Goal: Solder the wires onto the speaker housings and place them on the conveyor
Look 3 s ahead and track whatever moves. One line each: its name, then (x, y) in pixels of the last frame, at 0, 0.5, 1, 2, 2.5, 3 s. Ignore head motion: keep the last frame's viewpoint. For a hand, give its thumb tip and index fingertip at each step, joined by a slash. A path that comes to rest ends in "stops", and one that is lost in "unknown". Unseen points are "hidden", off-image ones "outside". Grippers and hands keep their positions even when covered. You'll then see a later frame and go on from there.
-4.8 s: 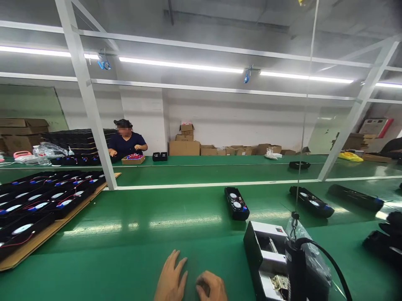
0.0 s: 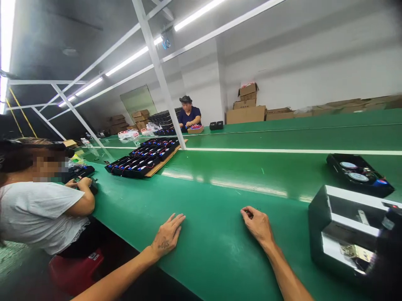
left hand: (179, 228)/(186, 217) (218, 240)/(217, 219) (215, 191)/(228, 193) (219, 205)/(230, 200) unknown
right hand: (242, 211)/(241, 214) (243, 212)/(243, 215) (241, 208)/(238, 201) (234, 206)/(236, 214) (228, 212)/(229, 208) (222, 219)/(224, 203)

